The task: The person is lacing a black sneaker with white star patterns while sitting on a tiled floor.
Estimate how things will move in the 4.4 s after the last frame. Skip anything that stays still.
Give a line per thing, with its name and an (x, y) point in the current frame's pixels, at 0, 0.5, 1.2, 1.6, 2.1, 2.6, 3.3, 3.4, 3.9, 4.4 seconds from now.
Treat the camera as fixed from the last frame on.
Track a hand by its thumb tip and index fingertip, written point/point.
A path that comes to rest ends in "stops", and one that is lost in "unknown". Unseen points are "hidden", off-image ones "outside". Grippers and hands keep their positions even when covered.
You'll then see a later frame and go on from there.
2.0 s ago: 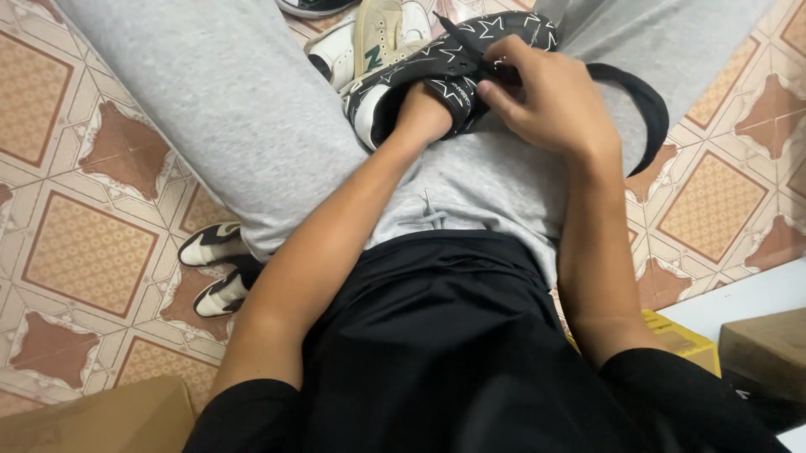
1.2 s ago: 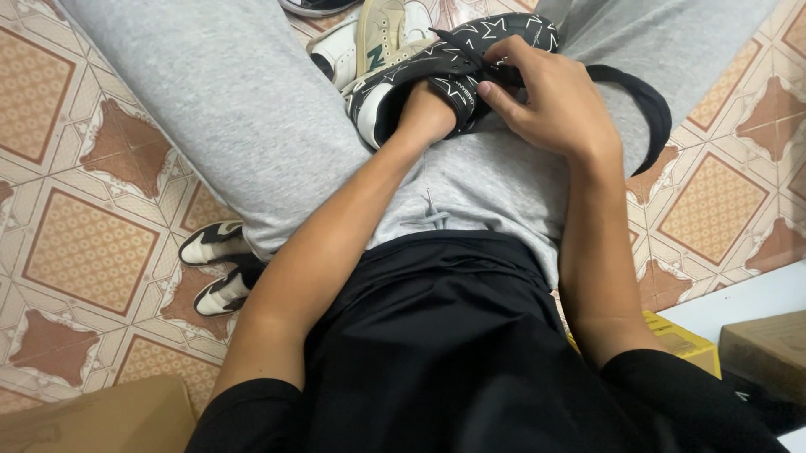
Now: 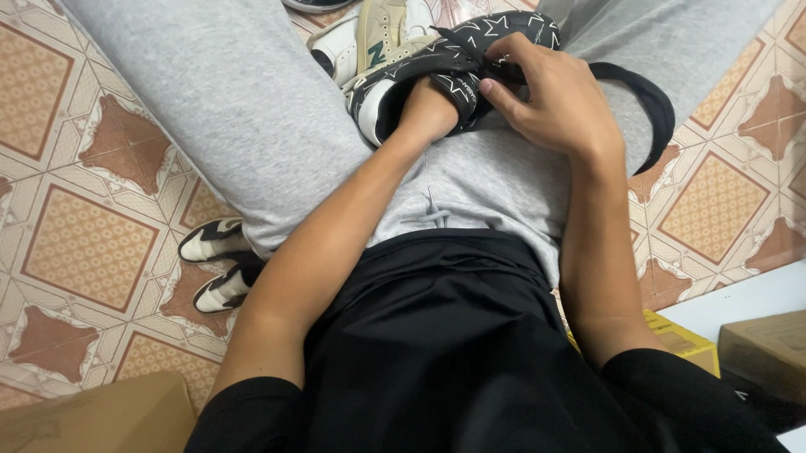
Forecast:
black sneaker with white stars: (453, 67) (452, 66) (438, 45) (397, 40) (394, 30) (389, 45) (547, 76) (546, 72) (553, 52) hidden
black shoelace: (641, 87) (642, 88) (626, 100) (601, 95) (614, 91) (647, 100) (697, 130) (697, 130) (699, 130) hidden
left hand: (476, 68)/(467, 66) (448, 49)/(447, 40) (403, 55)/(400, 45) (391, 30)/(387, 26) (387, 12)/(393, 3) (357, 2)/outside (506, 99)/(513, 92) (503, 95)/(510, 90) (496, 106)/(504, 104) (497, 111)/(504, 114)
right hand: (484, 85)/(495, 60) (503, 61)/(498, 59) (491, 69)/(504, 56) (462, 105)/(468, 78) (510, 53)/(516, 60) (568, 28)/(570, 41) (802, 87)/(774, 136) unknown

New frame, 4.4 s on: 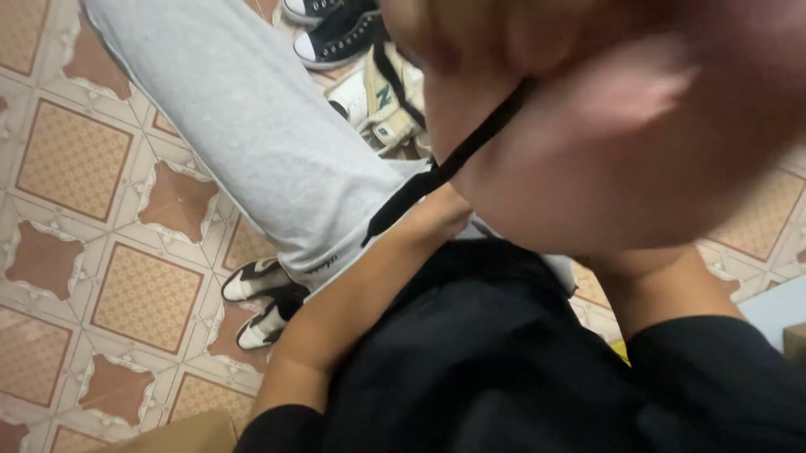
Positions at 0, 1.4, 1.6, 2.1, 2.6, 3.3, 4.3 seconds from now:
black sneaker with white stars: hidden (526, 93) (525, 92) (515, 95) (540, 108) (547, 11) (547, 11)
black shoelace: (466, 151) (540, 199) (556, 260) (471, 211) (478, 244) (463, 180) (463, 204)
left hand: (493, 139)/(502, 140) (500, 148)/(515, 150) (499, 155)/(508, 152) (476, 135)/(480, 134) (447, 194)/(428, 201) (346, 205)/(352, 250) (478, 183)/(456, 133)

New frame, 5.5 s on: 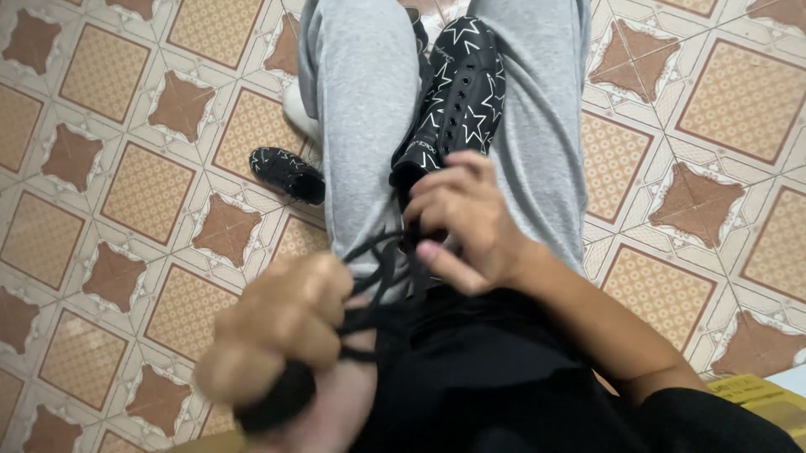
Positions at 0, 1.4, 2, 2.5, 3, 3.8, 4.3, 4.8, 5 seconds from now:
black sneaker with white stars: (456, 111) (463, 100) (409, 12) outside (345, 50) (300, 80) (298, 107) (312, 123) (312, 123)
black sneaker with white stars: (287, 175) (287, 175) (287, 175) (287, 175) (287, 175) (287, 175) (287, 175) (218, 17) (223, 18)
left hand: (285, 376)/(286, 395) (490, 148)/(484, 165) outside outside (323, 61)/(318, 45) (291, 84)/(275, 80) (290, 124)/(280, 117) (345, 170)/(315, 185) (331, 179)/(326, 182)
right hand: (419, 249)/(426, 232) (496, 142)/(517, 105) outside outside (364, 30)/(361, 16) (422, 110)/(417, 100) (419, 108)/(412, 97) (421, 99)/(411, 84) (422, 90)/(411, 77)

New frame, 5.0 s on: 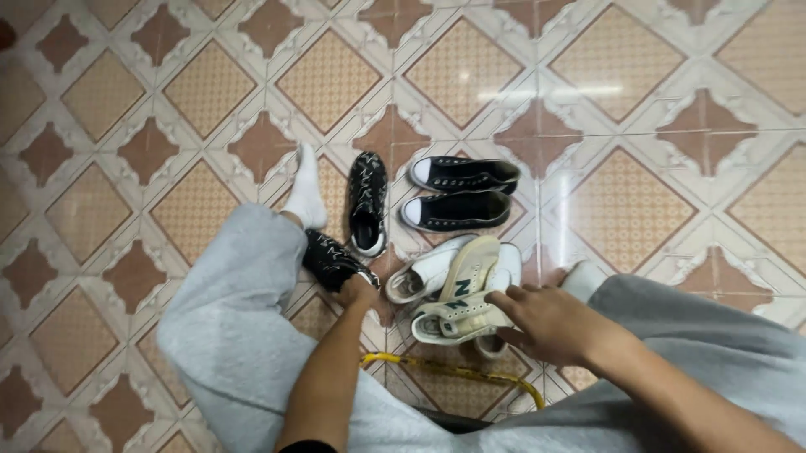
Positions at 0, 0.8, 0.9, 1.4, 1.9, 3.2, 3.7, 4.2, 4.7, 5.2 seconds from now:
black sneaker with white stars: (338, 264) (374, 246) (386, 262) outside outside outside outside outside outside outside
left hand: (371, 288)/(365, 285) (380, 226)/(370, 207) (389, 241)/(371, 220) (405, 425)/(384, 368) outside outside outside outside outside outside
right hand: (501, 332)/(494, 303) outside outside (592, 421)/(612, 424) outside outside outside outside outside outside

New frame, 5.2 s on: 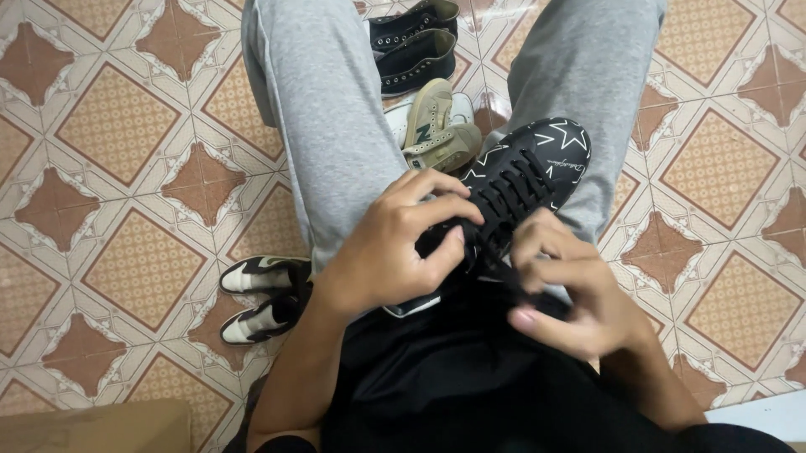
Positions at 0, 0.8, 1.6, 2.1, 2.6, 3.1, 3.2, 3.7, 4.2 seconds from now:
black sneaker with white stars: (497, 208) (486, 213) (502, 190) (502, 194) (501, 192) (506, 188) (503, 192) (504, 192) (505, 199)
black shoelace: (495, 233) (432, 192) (480, 202) (486, 203) (486, 203) (493, 201) (497, 209) (508, 222) (532, 230)
left hand: (463, 233)/(480, 221) (280, 151)/(265, 146) (474, 250)/(465, 252) (464, 248)/(455, 270) (463, 244)/(455, 263) (471, 259)/(468, 266) (475, 258)/(469, 274) (477, 259)/(472, 273) (485, 265)/(480, 278)
right hand: (511, 314)/(537, 303) (568, 262)/(559, 265) (479, 227)/(495, 224) (491, 225)/(499, 234) (493, 226)/(501, 225) (489, 220)/(497, 241) (503, 223)/(520, 250) (509, 201)/(491, 249) (594, 244)/(574, 268)

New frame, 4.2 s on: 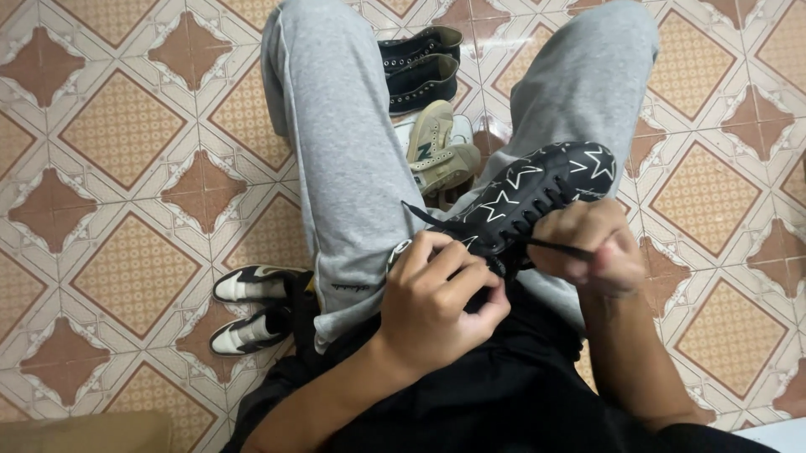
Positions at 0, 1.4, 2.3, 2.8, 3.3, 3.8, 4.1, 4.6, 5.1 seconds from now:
black sneaker with white stars: (510, 211) (507, 213) (497, 216) (495, 219) (496, 221) (508, 213) stops
black shoelace: (535, 242) (589, 224) (507, 222) (508, 233) (603, 140) (521, 223) stops
left hand: (490, 273)/(486, 286) (490, 271)/(485, 286) (492, 271)/(499, 272) (500, 276)/(505, 276) (505, 276)/(509, 271) (494, 259)/(494, 252) (493, 261)/(495, 251) (494, 263)/(494, 254) (494, 267)/(497, 259)
right hand: (596, 254)/(576, 278) (746, 229)/(664, 279) (509, 227)/(502, 222) (497, 211)/(500, 213) (589, 134)/(575, 144) (691, 364)/(658, 360) (527, 230)/(532, 230) (510, 234)/(524, 227) (521, 229)/(532, 240)

